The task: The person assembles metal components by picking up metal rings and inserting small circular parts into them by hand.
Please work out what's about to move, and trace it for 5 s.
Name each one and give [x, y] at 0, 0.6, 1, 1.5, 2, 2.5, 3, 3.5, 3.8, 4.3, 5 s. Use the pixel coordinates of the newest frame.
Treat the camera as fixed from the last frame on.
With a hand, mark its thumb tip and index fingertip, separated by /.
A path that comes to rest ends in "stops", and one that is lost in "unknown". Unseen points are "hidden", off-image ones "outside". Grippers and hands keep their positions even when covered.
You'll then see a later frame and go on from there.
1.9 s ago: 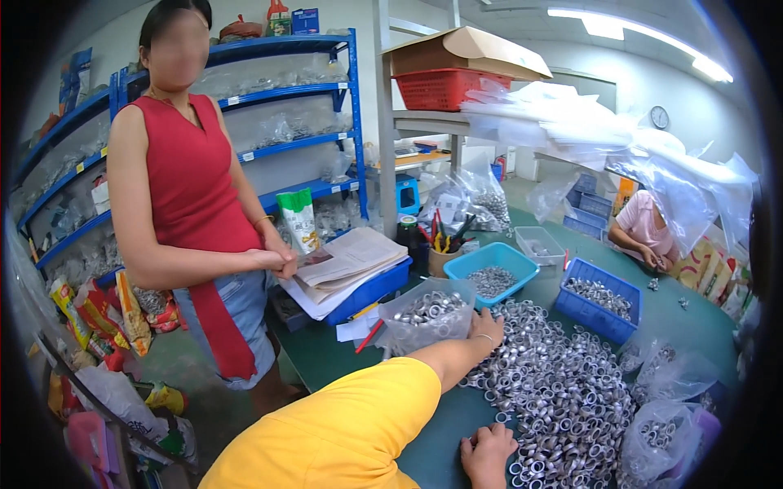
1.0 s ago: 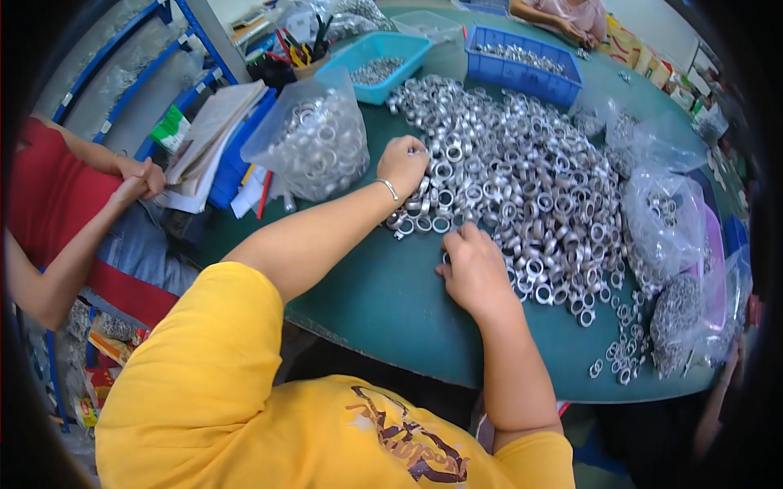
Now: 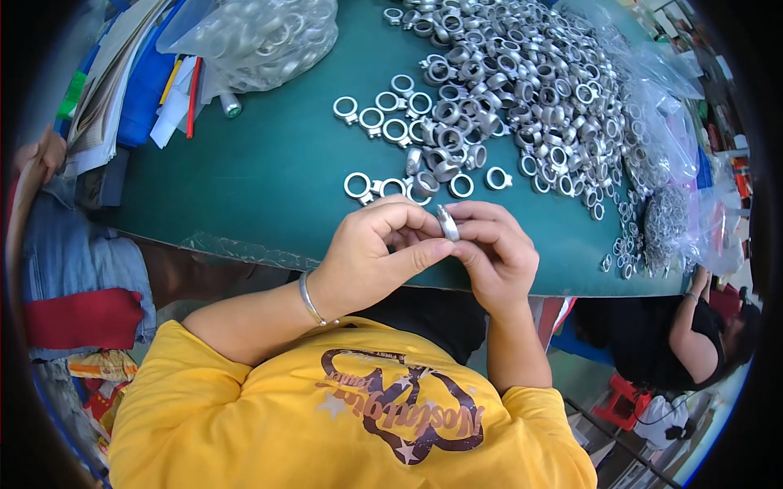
silver metal ring: [448, 224] [444, 235] [454, 234] [416, 251] [397, 233] [397, 243] [386, 222] [390, 238] [388, 244] stops
silver metal ring: hidden hidden hidden hidden [452, 220] [439, 235] [410, 238] hidden hidden hidden hidden
silver metal ring: hidden hidden hidden hidden hidden hidden hidden [440, 228] [440, 232] [449, 242] [451, 242]
left hand: [441, 241]/[440, 228] [428, 251]/[428, 241] [425, 243]/[427, 230] [411, 216]/[428, 224] [428, 240]/[430, 234] [427, 252]/[427, 244] [404, 215]/[423, 216] [431, 246]/[431, 233] [430, 251]/[434, 242] [434, 261]/[439, 250] [434, 254]/[432, 245]
right hand: [449, 239]/[457, 228] [465, 220]/[453, 207] [456, 252]/[473, 213] [437, 253]/[453, 237] [453, 236]/[462, 231] [464, 229]/[457, 211] [457, 219]/[461, 200] [451, 227]/[452, 216] [473, 220]/[463, 201] [462, 227]/[448, 219] [470, 246]/[463, 222]

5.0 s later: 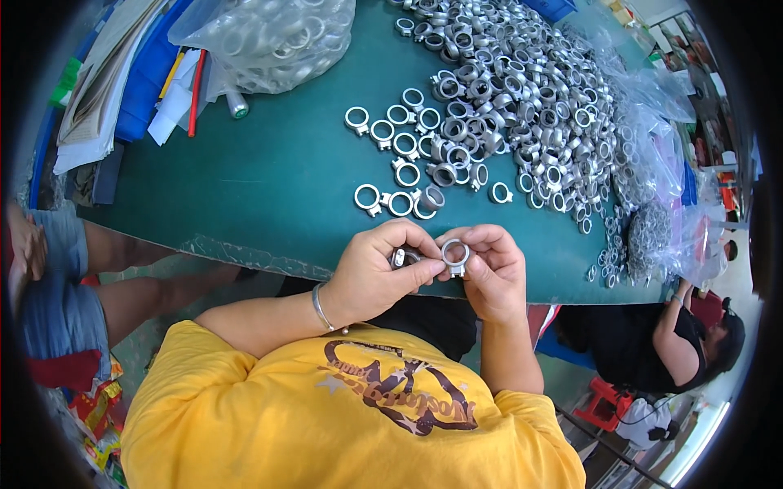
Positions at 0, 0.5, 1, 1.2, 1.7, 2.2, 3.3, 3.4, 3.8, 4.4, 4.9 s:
silver metal ring: [399, 258] [365, 207] hidden hidden hidden hidden hidden hidden hidden hidden hidden
silver metal ring: [455, 254] [389, 226] hidden hidden hidden hidden hidden hidden hidden hidden hidden
silver metal ring: hidden hidden [456, 201] [463, 208] [448, 212] [449, 216] [440, 228] [440, 229] [389, 227] [379, 205] hidden
silver metal ring: hidden hidden hidden hidden hidden hidden hidden hidden [443, 174] [431, 194] [435, 211]
left hand: [439, 265]/[437, 257] [395, 194]/[401, 197] outside [389, 136]/[390, 128] [430, 221]/[436, 206] [427, 206]/[437, 192] [424, 243]/[424, 235] [426, 240]/[426, 231] [408, 193]/[420, 201] [419, 202]/[426, 204] [424, 228]/[423, 215]
right hand: [473, 259]/[467, 236] [437, 215]/[443, 201] [459, 218]/[459, 213] [455, 227]/[463, 217] [441, 227]/[455, 219] [455, 227]/[468, 224] [465, 219]/[450, 207] [459, 225]/[450, 208] [456, 194]/[464, 186] [434, 213]/[449, 214] [441, 209]/[433, 191]

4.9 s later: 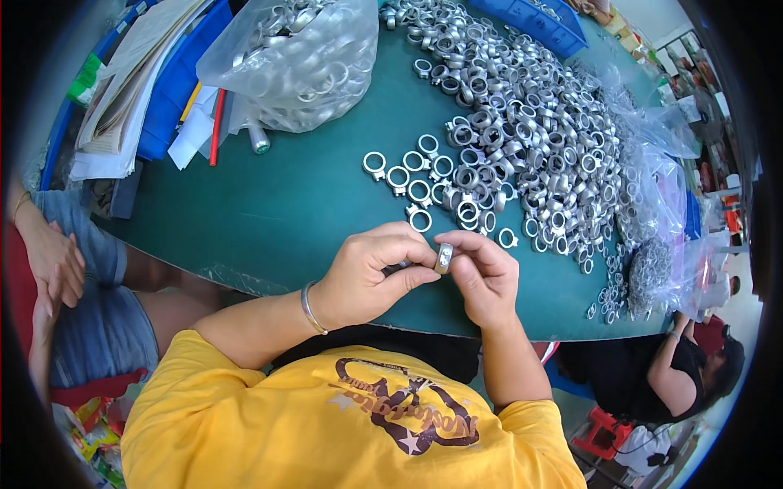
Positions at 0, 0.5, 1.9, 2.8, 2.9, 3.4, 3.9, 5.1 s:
silver metal ring: [444, 258] [425, 279] [396, 252] [406, 265] [405, 265] [406, 266] [405, 262] hidden
silver metal ring: hidden hidden [438, 244] [444, 242] [442, 240] [432, 248] [422, 237] [311, 19]
left hand: [433, 274]/[433, 262] [425, 248]/[439, 251] [430, 260]/[432, 252] [414, 232]/[428, 240] [415, 233]/[426, 242] [417, 234]/[426, 242] [398, 213]/[430, 236] [260, 6]/[307, 7]
right hand: [450, 256]/[444, 238] [427, 288]/[447, 265] [451, 237]/[445, 226] [448, 261]/[472, 219] [444, 260]/[468, 217] [432, 265]/[466, 225] [439, 255]/[460, 231] [474, 219]/[477, 220]

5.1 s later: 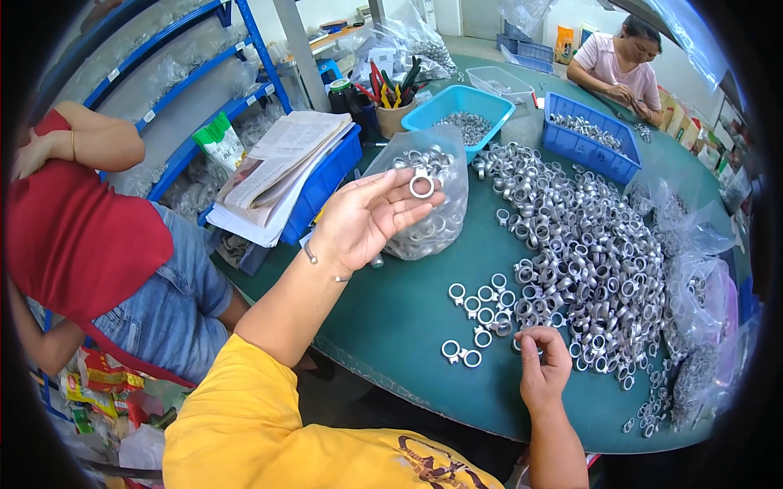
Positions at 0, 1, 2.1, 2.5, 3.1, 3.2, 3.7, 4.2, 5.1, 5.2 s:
silver metal ring: [422, 186] [396, 177] stops
silver metal ring: hidden hidden [538, 344] [538, 344] [538, 344] [538, 344] [519, 352] [511, 356] [520, 354] [504, 355]
left hand: [391, 170]/[420, 174] [465, 317]/[472, 310] [491, 360]/[496, 351] [487, 357]/[493, 347] [480, 339]/[486, 331] [479, 338]/[485, 330] [494, 358]/[505, 344] [498, 353]/[504, 349] [498, 353]/[502, 353] [499, 342]/[507, 350]
right hand: [523, 339]/[526, 340] [505, 340]/[507, 334] [515, 347]/[505, 341] [514, 348]/[507, 348] [704, 298]/[713, 289] [657, 316]/[661, 310] [523, 364]/[527, 359] [503, 373]/[514, 361] [519, 367]/[533, 347] [509, 373]/[519, 360]

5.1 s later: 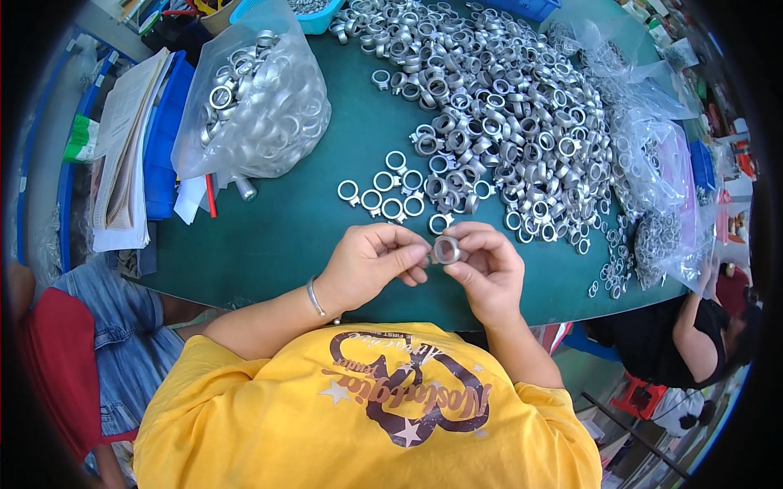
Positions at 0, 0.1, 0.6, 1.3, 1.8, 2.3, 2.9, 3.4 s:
silver metal ring: [445, 251] [427, 257] [400, 250] [399, 254] [392, 246] [380, 240] [382, 253] [380, 251]
silver metal ring: [487, 235] [487, 235] [467, 247] [442, 251] [428, 260] hidden hidden [387, 258]
silver metal ring: [439, 224] [439, 224] [439, 224] [439, 224] [439, 224] [431, 237] [437, 244] [429, 249]
left hand: [419, 253]/[425, 249] [416, 241]/[430, 244] [429, 256]/[430, 255] [428, 268]/[427, 255] [419, 248]/[426, 242] [415, 243]/[418, 242] [420, 258]/[419, 249] [422, 261]/[417, 248]
right hand: [449, 267]/[460, 242] [440, 276]/[446, 262] [470, 260]/[473, 250] [438, 266]/[450, 239] [435, 279]/[444, 268] [436, 253]/[440, 242] [430, 261]/[441, 231] [424, 263]/[430, 235]

